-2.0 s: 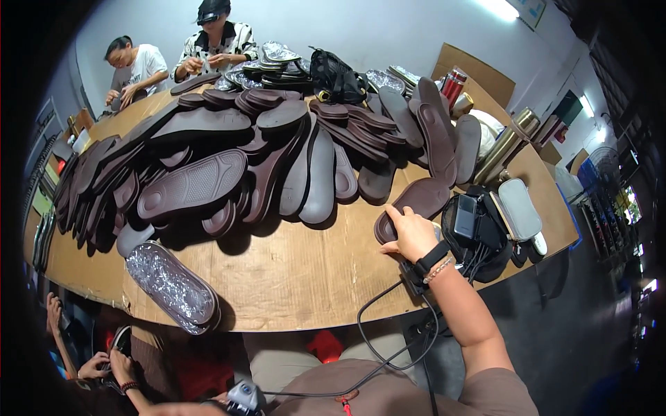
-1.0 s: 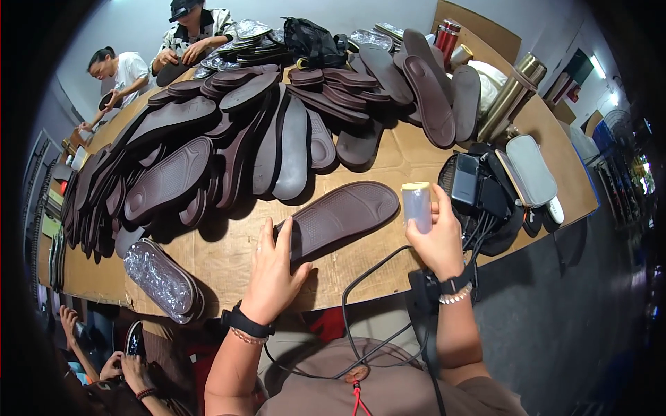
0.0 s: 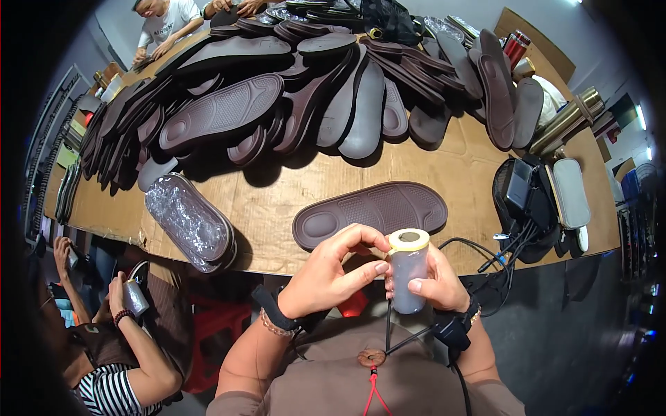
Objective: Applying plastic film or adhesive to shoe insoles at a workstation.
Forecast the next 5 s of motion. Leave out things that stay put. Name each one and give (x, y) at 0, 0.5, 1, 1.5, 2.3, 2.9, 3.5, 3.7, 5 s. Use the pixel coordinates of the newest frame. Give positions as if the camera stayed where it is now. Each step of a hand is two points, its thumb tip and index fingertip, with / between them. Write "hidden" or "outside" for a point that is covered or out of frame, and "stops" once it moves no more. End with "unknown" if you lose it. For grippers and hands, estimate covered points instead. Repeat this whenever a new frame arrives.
brown shoe sole: (369, 212) (369, 212) (369, 212) (369, 212) (358, 235) stops
plastic film roll with yellow tape edge: (409, 270) (422, 270) (418, 277) (418, 286) (431, 292) (418, 282) (423, 268) (422, 266) (435, 254)
left hand: (382, 265)/(381, 249) (370, 267)/(367, 269) (390, 260)/(397, 257) (384, 253)/(375, 246) (333, 252)/(345, 228) (369, 257)/(372, 241) (373, 245)/(364, 240) (371, 243)/(359, 242) (366, 250)/(357, 247)
right hand: (405, 286)/(390, 242) (420, 271)/(416, 233) (428, 272)/(406, 236) (416, 270)/(411, 255) (427, 286)/(420, 259) (414, 275)/(404, 249) (411, 266)/(420, 230) (405, 276)/(410, 232) (415, 260)/(417, 240)

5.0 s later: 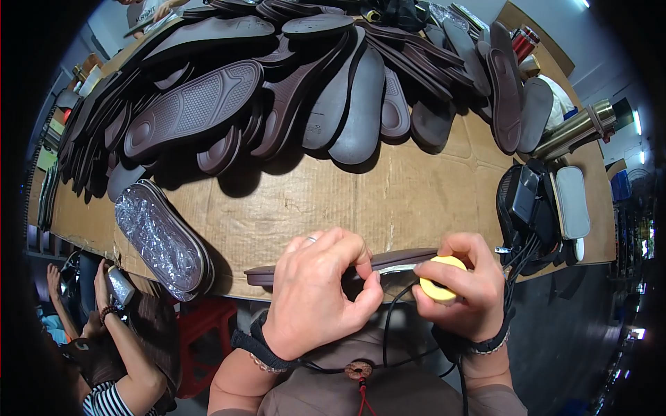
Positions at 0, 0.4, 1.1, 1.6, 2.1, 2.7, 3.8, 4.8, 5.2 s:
brown shoe sole: (354, 269) (355, 270) (355, 270) (353, 272) (354, 270) (364, 260) (360, 263) (362, 262) (368, 270)
plastic film roll with yellow tape edge: (439, 285) (441, 288) (441, 285) (440, 283) (438, 279) (436, 274) (452, 280) (457, 272) (463, 266)
left hand: (362, 278)/(353, 277) (364, 281)/(355, 279) (364, 281)/(354, 280) (364, 280)/(355, 277) (364, 275)/(351, 267) (358, 281)/(411, 251) (324, 284)/(361, 269) (319, 286)/(353, 276) (318, 304)/(349, 291)
right hand: (416, 289)/(421, 271) (423, 292)/(422, 274) (421, 288)/(423, 271) (420, 285)/(423, 268) (416, 281)/(421, 264) (413, 273)/(419, 254) (426, 273)/(452, 246) (432, 255)/(459, 233) (433, 254)/(454, 224)

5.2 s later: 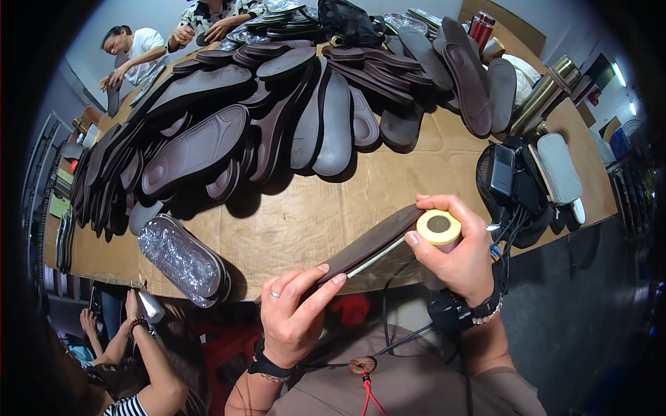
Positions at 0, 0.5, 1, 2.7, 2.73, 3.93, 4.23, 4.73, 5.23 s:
brown shoe sole: (352, 256) (349, 267) (342, 300) (356, 286) (356, 286) (355, 298) (356, 299) (356, 301) (373, 351)
plastic film roll with yellow tape edge: (437, 241) (424, 242) (387, 270) (393, 274) (394, 273) (395, 278) (404, 253) (397, 254) (470, 265)
left hand: (318, 296)/(339, 277) (347, 305)/(331, 224) (353, 308)/(357, 235) (364, 308)/(357, 241) (364, 309)/(357, 241) (369, 316)/(358, 262) (368, 319)/(357, 264) (367, 320)/(358, 266) (390, 378)/(404, 287)
right hand: (406, 235)/(422, 206) (390, 254)/(400, 208) (360, 287)/(361, 245) (377, 299)/(375, 241) (380, 299)/(377, 242) (384, 299)/(386, 251) (381, 273)/(396, 232) (379, 270)/(393, 234) (399, 324)/(470, 204)

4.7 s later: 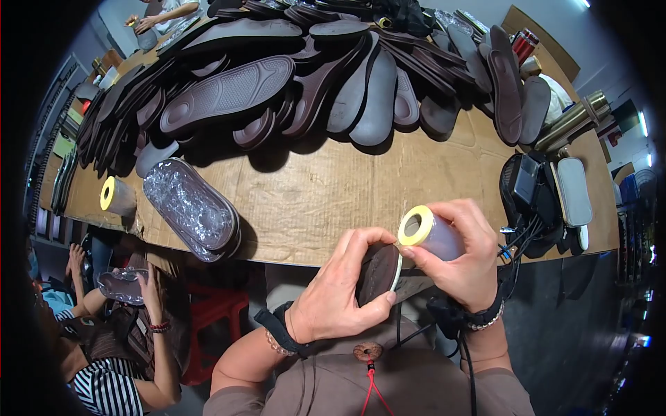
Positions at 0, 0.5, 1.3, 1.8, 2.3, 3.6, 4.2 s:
brown shoe sole: (379, 276) (432, 320) (394, 241) (396, 249) (397, 257) (370, 239) (362, 241)
plastic film roll with yellow tape edge: (430, 233) (530, 240) (492, 220) (498, 204) (483, 212) (437, 225) (432, 236)
left hand: (387, 297)/(387, 239) (429, 356)/(487, 246) (405, 284)/(420, 181) (406, 293)/(426, 192) (411, 319)/(424, 198) (397, 313)/(393, 190) (384, 321)/(379, 209)
right hand: (407, 247)/(430, 211) (457, 293)/(534, 185) (449, 266)/(493, 162) (451, 224)/(507, 155) (444, 239)/(473, 178) (402, 269)/(435, 177) (398, 257)/(432, 199)

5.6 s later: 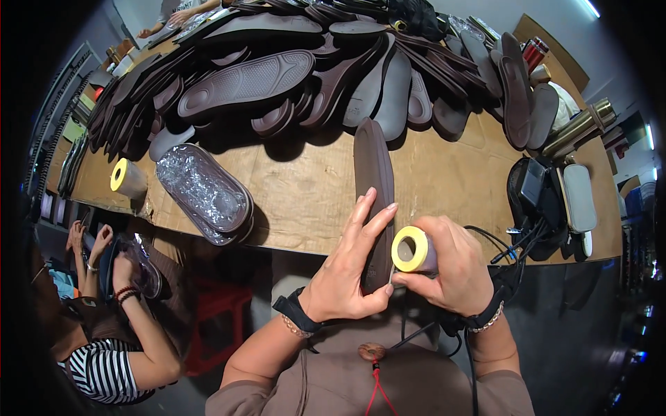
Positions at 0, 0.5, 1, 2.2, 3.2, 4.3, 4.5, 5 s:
plastic film roll with yellow tape edge: (416, 252) (427, 232) hidden (425, 214) (422, 216) (420, 197) stops
left hand: (387, 288)/(393, 205) (388, 289)/(395, 206) (387, 291)/(394, 206) (391, 269)/(379, 192) (389, 245)/(375, 176) (390, 252)/(375, 179) stops
right hand: (398, 274)/(415, 225) (405, 252)/(428, 208) unknown

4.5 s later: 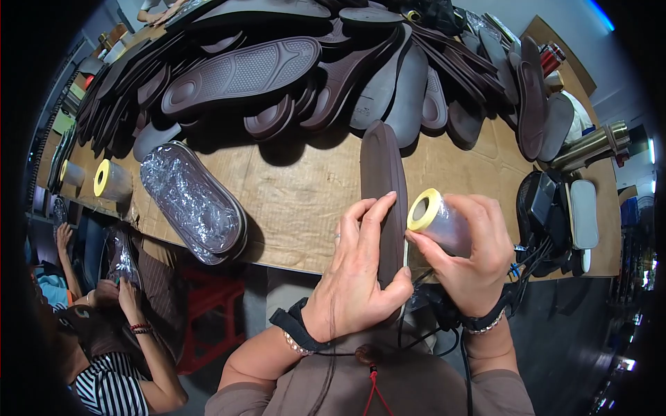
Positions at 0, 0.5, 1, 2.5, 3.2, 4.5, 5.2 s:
brown shoe sole: (389, 216) (390, 215) (383, 221) (386, 217) (384, 219) (382, 220) (374, 284)
plastic film roll with yellow tape edge: (438, 219) (435, 221) (423, 213) (427, 201) (426, 178) (419, 177) (423, 235)
left hand: (396, 276)/(384, 194) (397, 274)/(385, 194) (393, 248)/(370, 173) (399, 227)/(364, 158) (397, 232)/(367, 161) (400, 203)/(376, 112) (389, 273)/(393, 184)
right hand: (416, 232)/(446, 199) (415, 234)/(443, 200) (409, 229)/(424, 187) (414, 211)/(430, 170) (408, 194)/(427, 155) (406, 191)/(422, 144) (410, 252)/(419, 197)

